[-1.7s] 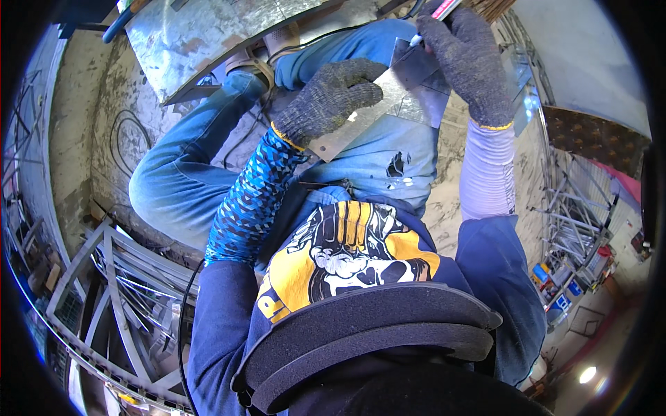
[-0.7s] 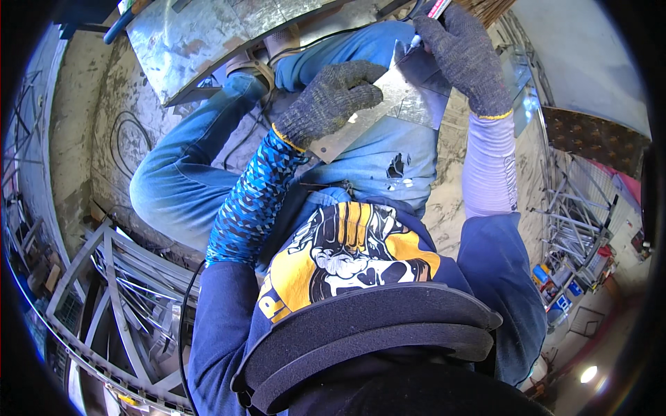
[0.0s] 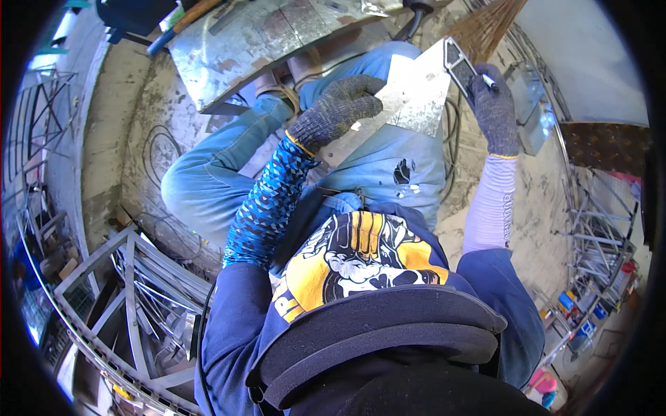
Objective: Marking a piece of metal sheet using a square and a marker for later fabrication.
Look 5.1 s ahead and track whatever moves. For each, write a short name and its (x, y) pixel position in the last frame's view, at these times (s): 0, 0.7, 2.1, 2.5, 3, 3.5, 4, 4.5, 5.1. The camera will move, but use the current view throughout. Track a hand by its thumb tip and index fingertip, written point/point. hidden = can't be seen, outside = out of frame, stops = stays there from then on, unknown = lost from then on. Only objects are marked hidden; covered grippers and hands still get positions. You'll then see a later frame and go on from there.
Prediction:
small shiny metal sheet: (416, 92) (388, 75) (253, 30) (298, 28) (299, 33) (293, 31) (295, 32) (298, 38) (302, 35)
steel try square: (411, 81) (414, 110) (389, 126) (374, 111) (378, 111) (384, 111) stops
white marker with red label: (488, 81) (479, 139) (461, 128) (446, 109) (448, 113) (455, 113) stops
left hand: (378, 104)/(384, 91) (401, 93)/(334, 26) (295, 57)/outside (312, 56)/(305, 10) (311, 57)/(307, 21) (306, 55)/(311, 17) (301, 53)/(308, 10) (298, 58)/(313, 21) (307, 54)/(315, 22)
right hand: (477, 76)/(475, 72) (470, 132)/(470, 125) (453, 125)/(454, 116) (435, 105)/(434, 93) (437, 108)/(436, 97) (442, 104)/(441, 94) stops

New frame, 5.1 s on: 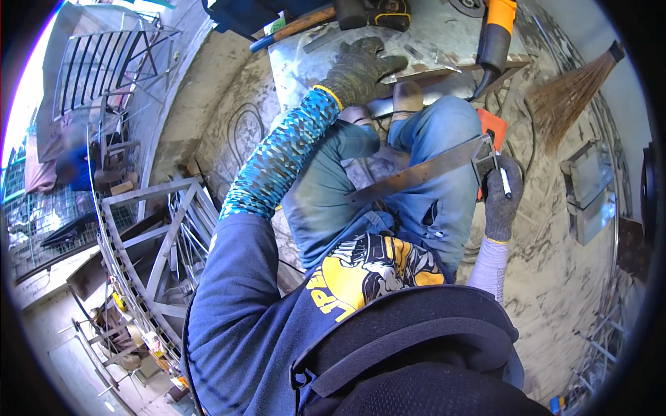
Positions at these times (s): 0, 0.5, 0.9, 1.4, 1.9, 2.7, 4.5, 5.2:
small shiny metal sheet: (385, 73) (366, 67) (368, 66) (372, 65) (367, 68) stops
steel try square: (442, 162) (445, 165) (446, 166) (449, 166) (452, 165) (388, 215) (394, 210) (394, 210)
white marker with red label: (506, 182) (509, 181) (513, 179) (512, 180) (516, 182) (476, 81) (421, 15) (421, 25)
left hand: (390, 89)/(402, 60) (360, 99)/(352, 40) (366, 93)/(361, 42) (383, 89)/(378, 37) (394, 93)/(378, 56) (357, 214)/(363, 192) (346, 26)/(345, 14) (353, 31)/(350, 25)
right hand: (496, 170)/(497, 158) (497, 170)/(500, 158) (500, 172)/(501, 159) (499, 171)/(503, 160) (505, 173)/(505, 164) (455, 78)/(454, 62) (411, 10)/(402, 10) (415, 17)/(401, 23)

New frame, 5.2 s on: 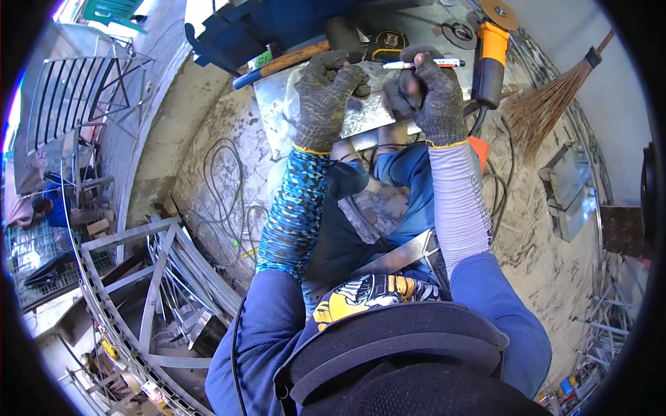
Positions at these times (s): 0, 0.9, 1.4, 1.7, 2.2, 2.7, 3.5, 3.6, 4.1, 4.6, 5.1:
white marker with red label: (425, 63) (413, 63) (388, 67) (277, 88) (289, 89) stops
left hand: (353, 70)/(348, 62) (400, 80)/(389, 63) (376, 78)/(372, 66) (274, 97)/(267, 92) (273, 90)/(261, 74) (40, 127)/(34, 102) unknown
right hand: (420, 56)/(403, 61) (442, 50)/(426, 52) (405, 55)/(396, 58) (408, 54)/(402, 49) (411, 54)/(408, 49) (226, 357)/(191, 328) outside/(166, 348) (240, 414)/(178, 363) (215, 380)/(173, 341) (217, 377)/(157, 305) (185, 352)/(123, 286)

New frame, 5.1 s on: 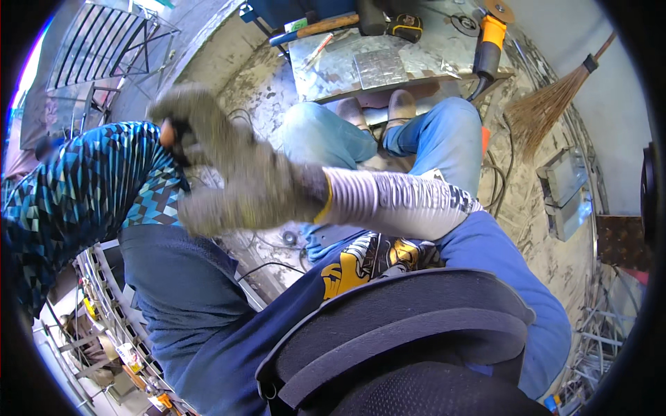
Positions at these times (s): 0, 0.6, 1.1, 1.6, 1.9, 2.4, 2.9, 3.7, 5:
steel try square: (432, 175) (432, 175) (432, 175) (432, 175) (432, 175) (432, 175) (432, 175) (432, 175) (384, 210)
left hand: (102, 58)/(97, 37) (98, 57)/(91, 38) (100, 47)/(88, 28) (160, 38)/(147, 17) (185, 34)/(173, 11) (377, 2)/outside outside outside/(385, 6) (362, 87)/(354, 46)
right hand: (186, 220)/(161, 112) (226, 271)/(180, 176) (255, 283)/(173, 167) (258, 291)/(174, 169) (274, 284)/(186, 172) (450, 130)/(457, 97) (442, 131)/(443, 114) (454, 125)/(457, 112) (435, 209)/(451, 180)

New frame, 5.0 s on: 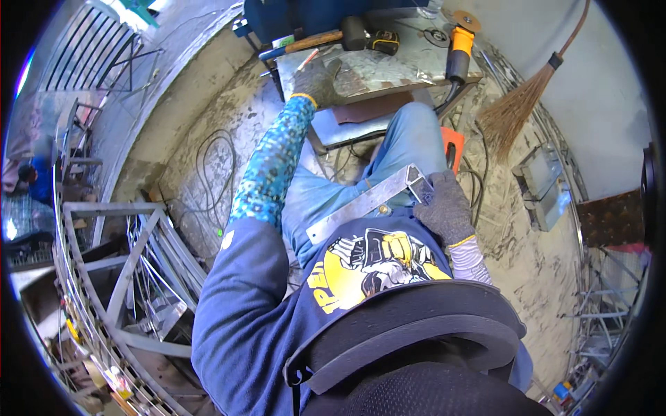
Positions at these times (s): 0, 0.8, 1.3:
steel try square: (383, 191) (405, 6) outside
left hand: (344, 99)/(336, 62) (332, 119)/(328, 79) (328, 137)/(303, 139)
right hand: (422, 205)/(434, 178) (428, 105)/(437, 106) (400, 92)/(403, 95)

